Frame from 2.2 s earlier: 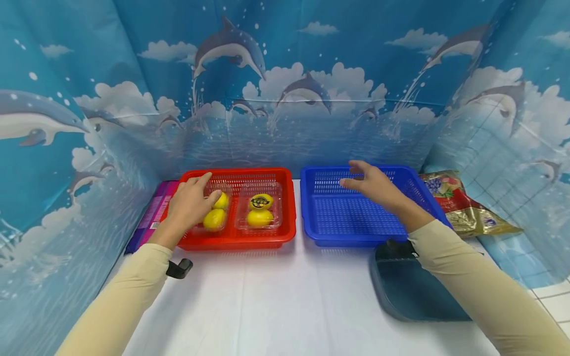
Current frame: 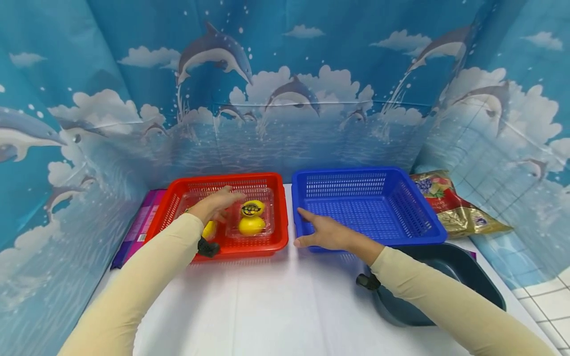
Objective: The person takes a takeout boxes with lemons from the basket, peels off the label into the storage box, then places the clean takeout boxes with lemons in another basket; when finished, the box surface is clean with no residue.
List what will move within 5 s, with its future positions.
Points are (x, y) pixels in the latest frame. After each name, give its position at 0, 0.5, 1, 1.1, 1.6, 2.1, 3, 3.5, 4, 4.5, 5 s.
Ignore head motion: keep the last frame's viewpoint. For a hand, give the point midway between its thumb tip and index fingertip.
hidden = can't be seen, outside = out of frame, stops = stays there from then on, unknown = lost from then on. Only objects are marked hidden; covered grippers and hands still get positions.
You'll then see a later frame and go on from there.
clear plastic box with two lemons: (251, 217) (251, 217) (252, 216) (252, 216) (253, 216) (253, 216) (254, 214) (253, 204) (250, 195) (250, 201) (252, 207)
black and yellow label sticker: (251, 209) (251, 209) (252, 210) (252, 209) (253, 210) (254, 210) (255, 208) (253, 197) (248, 187) (248, 193) (251, 198)
left hand: (247, 191) (248, 189) (249, 193) (249, 194) (252, 199) (251, 195) (253, 191) (249, 180) (240, 168) (241, 171) (240, 180)

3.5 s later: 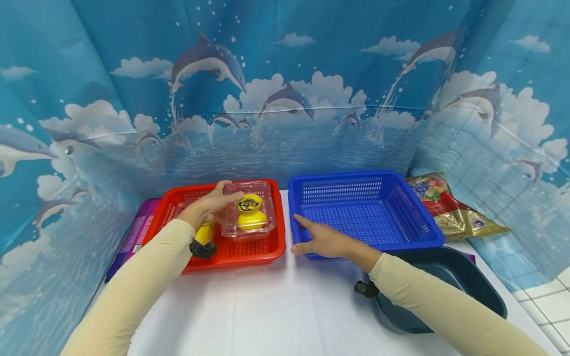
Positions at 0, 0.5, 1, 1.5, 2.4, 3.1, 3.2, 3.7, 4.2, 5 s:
clear plastic box with two lemons: (248, 211) (245, 202) (245, 207) (248, 214) (267, 242) (273, 269) (275, 275) (287, 300) (293, 305) (293, 306)
black and yellow label sticker: (248, 204) (243, 194) (243, 199) (245, 204) (266, 234) (272, 261) (274, 268) (286, 294) (294, 302) (293, 300)
left hand: (245, 187) (235, 175) (236, 178) (235, 187) (256, 214) (265, 239) (267, 243) (277, 264) (284, 272) (282, 273)

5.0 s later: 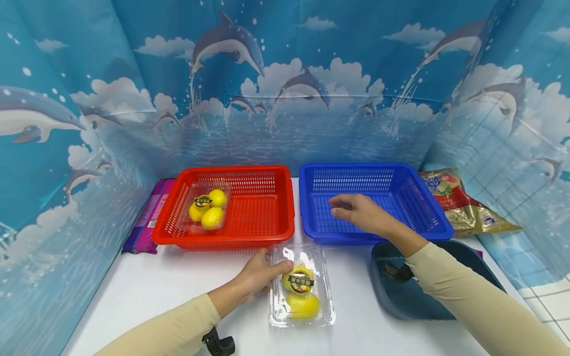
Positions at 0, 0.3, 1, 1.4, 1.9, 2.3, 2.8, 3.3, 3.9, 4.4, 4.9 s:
left hand: (291, 256) (291, 257) (279, 264) (283, 267) (288, 277) (288, 278) unknown
right hand: (338, 207) (337, 206) (336, 206) (322, 219) (303, 267) (304, 276) (306, 278) (307, 276) stops

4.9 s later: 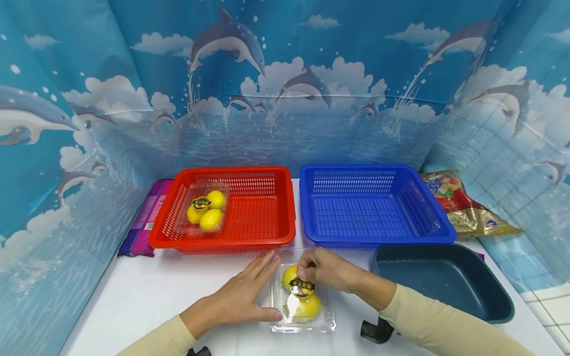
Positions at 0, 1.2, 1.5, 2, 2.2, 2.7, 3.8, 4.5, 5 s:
black and yellow label sticker: (302, 286) (303, 279) (303, 280) (308, 277) (317, 271) (346, 251) (398, 254) (410, 285) (398, 287)
right hand: (309, 277) (309, 271) (309, 272) (315, 268) (323, 263) (353, 244) (407, 249) (415, 277) (402, 278)

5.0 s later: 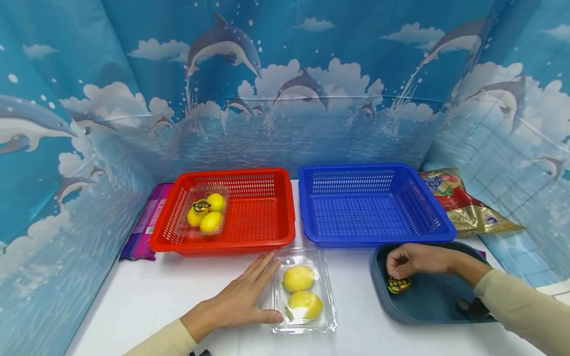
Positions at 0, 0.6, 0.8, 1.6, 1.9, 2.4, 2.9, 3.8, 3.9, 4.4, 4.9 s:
right hand: (402, 276) (396, 278) (395, 279) (395, 282) (396, 282) (398, 283) (398, 278) (403, 254) (399, 248) (360, 258) (341, 280)

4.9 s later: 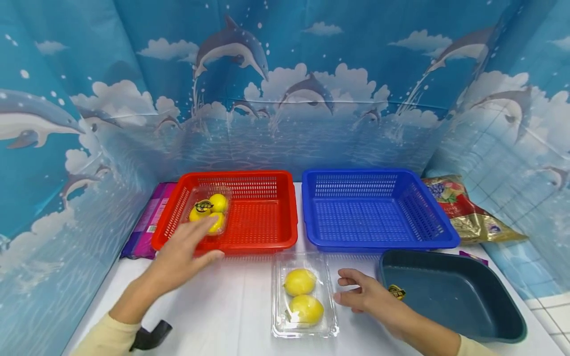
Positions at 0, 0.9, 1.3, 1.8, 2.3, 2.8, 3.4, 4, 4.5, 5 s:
clear plastic box with two lemons: (304, 296) (303, 296) (303, 298) (304, 300) (303, 304) (323, 270) (343, 214) (355, 176) (353, 182) (359, 190)
left hand: (230, 237) (186, 232) stops
right hand: (344, 284) (325, 287) (324, 290) (325, 290) (328, 290) (347, 252) (366, 205) (378, 170) (374, 174) (381, 182)

